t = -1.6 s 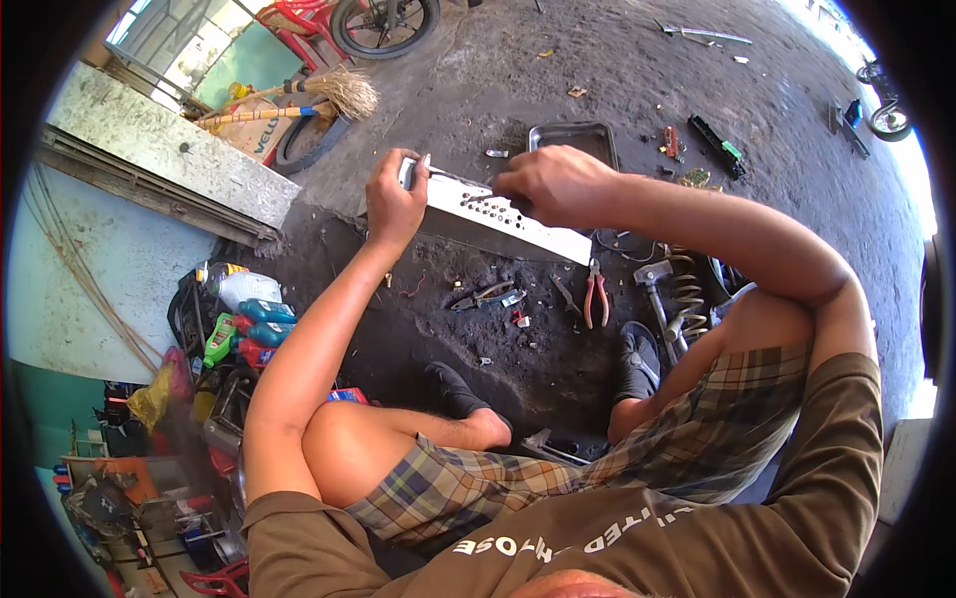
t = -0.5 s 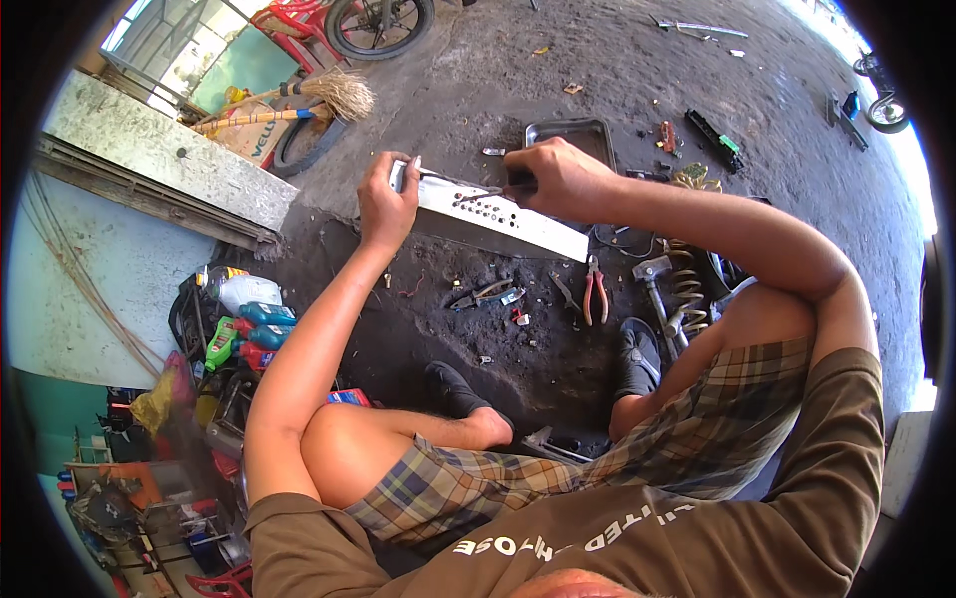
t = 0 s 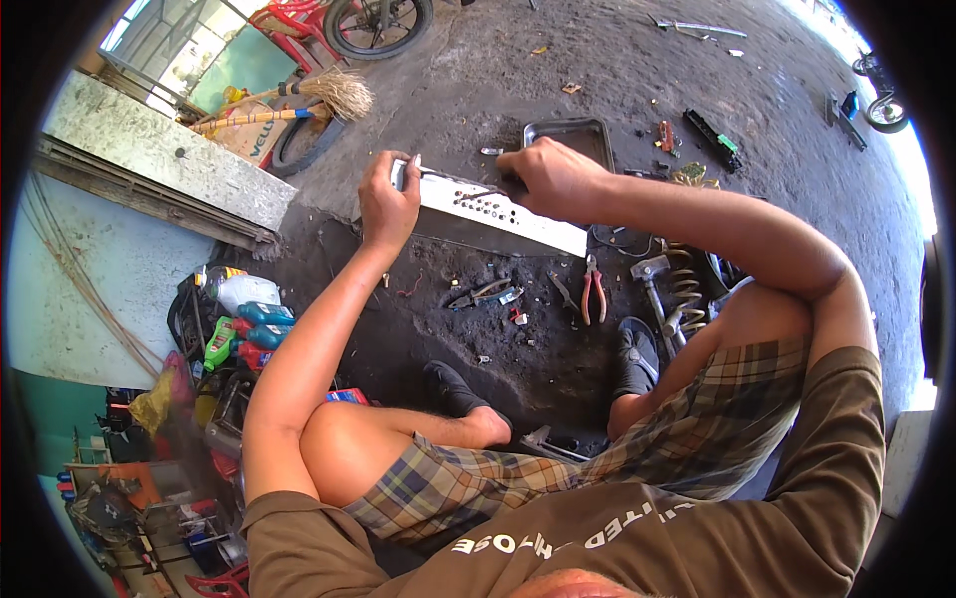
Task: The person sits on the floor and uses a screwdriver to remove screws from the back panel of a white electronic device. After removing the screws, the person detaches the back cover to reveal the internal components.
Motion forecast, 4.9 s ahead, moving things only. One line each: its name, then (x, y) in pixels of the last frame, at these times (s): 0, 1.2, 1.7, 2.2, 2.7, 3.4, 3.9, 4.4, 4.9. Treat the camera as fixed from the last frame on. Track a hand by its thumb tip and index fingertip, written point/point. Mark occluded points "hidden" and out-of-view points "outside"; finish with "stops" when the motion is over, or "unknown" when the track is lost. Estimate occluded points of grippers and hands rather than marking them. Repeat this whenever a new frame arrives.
right hand: (507, 198)/(518, 180) (499, 194)/(501, 167) (499, 179)/(502, 159) (502, 178)/(501, 157) (505, 184)/(510, 163) (500, 185)/(498, 161) (499, 190)/(496, 166) (509, 178)/(508, 160) (509, 177)/(508, 164)

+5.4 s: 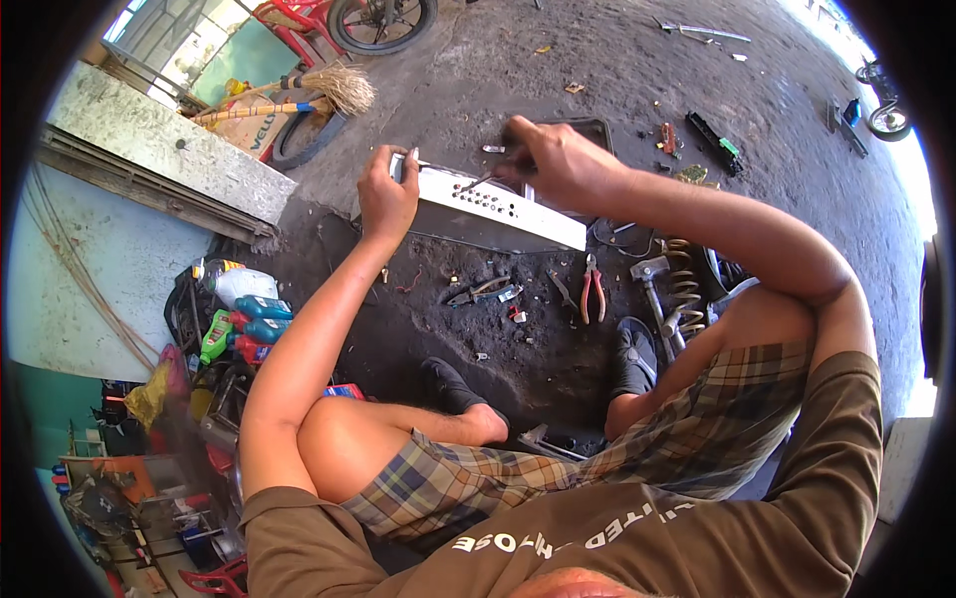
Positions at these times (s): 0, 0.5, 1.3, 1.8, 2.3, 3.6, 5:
red-handled screwdriver: (502, 170) (503, 168) (495, 186) (494, 182) (583, 171) (624, 165) (562, 202)
right hand: (511, 172)/(508, 155) (513, 170)/(512, 152) (526, 186)/(512, 183) (517, 182)/(497, 184) (513, 196)/(504, 192) (575, 149)/(563, 143) (513, 214)/(516, 195)

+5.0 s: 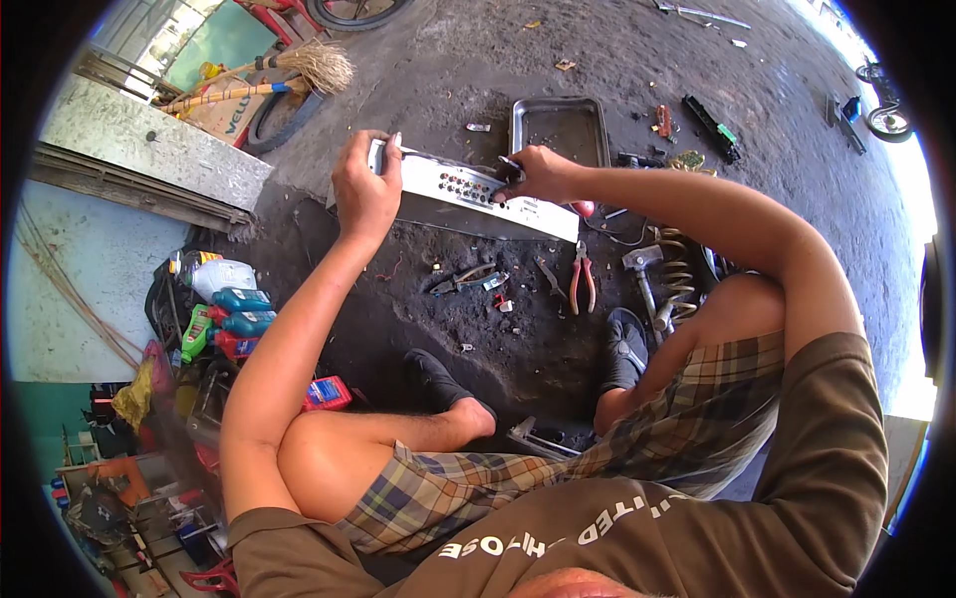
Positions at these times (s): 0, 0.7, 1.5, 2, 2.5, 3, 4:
white electronic device (DVD player): (469, 194) (471, 194) (460, 197) (457, 199) (454, 197) (451, 202) (442, 224)
red-handled screwdriver: (550, 188) (521, 192) (564, 204) (575, 219) (563, 209) (585, 218) (539, 288)
left hand: (396, 140)/(384, 144) (397, 135)/(386, 138) (373, 144)/(365, 147) (370, 146)/(362, 150) (370, 146)/(362, 150) (360, 156)/(353, 160) (335, 185)/(337, 184)
right hand: (497, 201)/(500, 180) (497, 207)/(494, 185) (511, 194)/(519, 188) (521, 198)/(519, 196) (508, 187)/(497, 180) (530, 210)/(525, 201) (503, 258)/(502, 255)

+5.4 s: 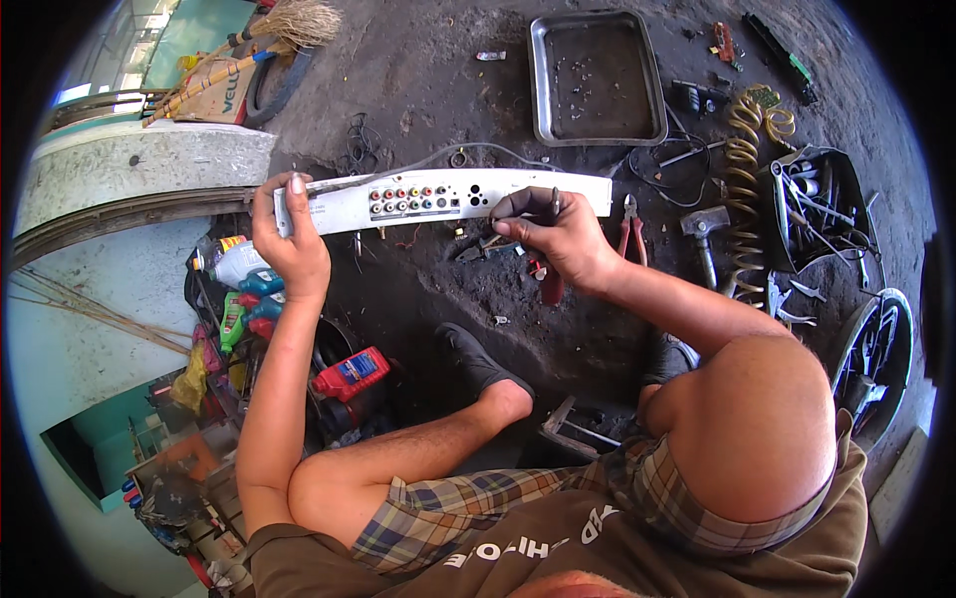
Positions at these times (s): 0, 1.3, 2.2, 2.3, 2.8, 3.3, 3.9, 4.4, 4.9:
white electronic device (DVD player): (441, 197) (443, 191) (444, 196) (448, 196) (449, 197) (452, 200) (438, 190) (440, 190) (461, 142)
red-handled screwdriver: (553, 262) (520, 205) (552, 205) (507, 210) (507, 200) (518, 184) (608, 317) (593, 315) (593, 315)
left hand: (292, 180)/(298, 178) (301, 169)/(305, 168) (307, 169)/(307, 171) (310, 168)/(310, 169) (309, 172)/(311, 170) (311, 177)/(314, 173) (288, 178)/(294, 176) (289, 173)/(294, 171) (415, 181)/(390, 92)
right hand: (500, 230)/(501, 223) (486, 209)/(484, 191) (500, 222)/(484, 195) (492, 216)/(486, 194) (484, 206)/(489, 190) (481, 208)/(499, 182) (580, 265)/(586, 282) (587, 236)/(614, 192) (553, 180)/(542, 94)

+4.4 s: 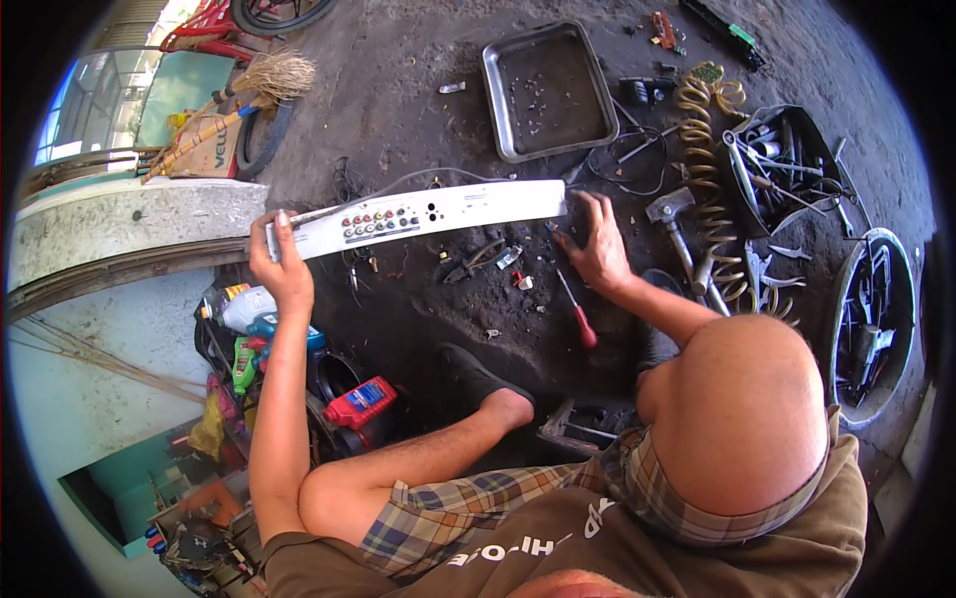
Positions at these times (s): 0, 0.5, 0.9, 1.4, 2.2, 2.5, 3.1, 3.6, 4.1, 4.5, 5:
white electronic device (DVD player): (415, 214) (420, 167) (442, 176) (439, 180) (422, 231) (420, 246) (417, 237) (465, 176) (471, 182) stops
left hand: (282, 211)/(287, 209) (384, 204)/(355, 133) (420, 196)/(383, 134) (398, 196)/(366, 133) (377, 251)/(349, 200) (397, 242)/(349, 184) (393, 227)/(354, 166) (400, 234)/(363, 190) (409, 229)/(376, 184) stops
right hand: (560, 239)/(578, 193) (508, 188)/(485, 114) (512, 155)/(505, 93) (509, 154)/(502, 105) (470, 198)/(447, 143) (431, 205)/(432, 150) (444, 183)/(428, 142) (513, 108)/(520, 76) (514, 134)/(452, 69) (497, 133)/(467, 62) (506, 134)/(469, 59)

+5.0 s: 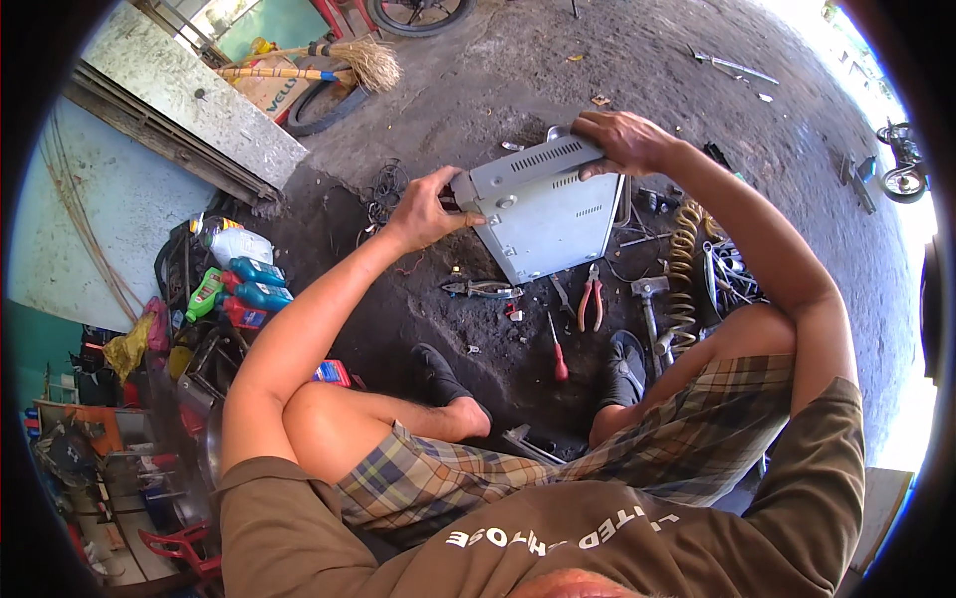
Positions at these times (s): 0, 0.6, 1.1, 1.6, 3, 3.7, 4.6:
white electronic device (DVD player): (541, 206) (542, 209) (541, 208) (534, 210) (515, 219) (507, 221) (495, 222)
left hand: (484, 222)/(465, 183) (474, 225)/(463, 171) (474, 226)/(461, 174) (464, 226)/(452, 179) (419, 227)/(413, 190) (406, 227)/(397, 191) (398, 228)/(390, 189)
right hand: (576, 184)/(568, 128) (566, 183)/(568, 139) (564, 163)/(565, 135) (556, 145)/(568, 143) (556, 212)/(568, 165) (533, 220)/(543, 172) (535, 239)/(543, 187)

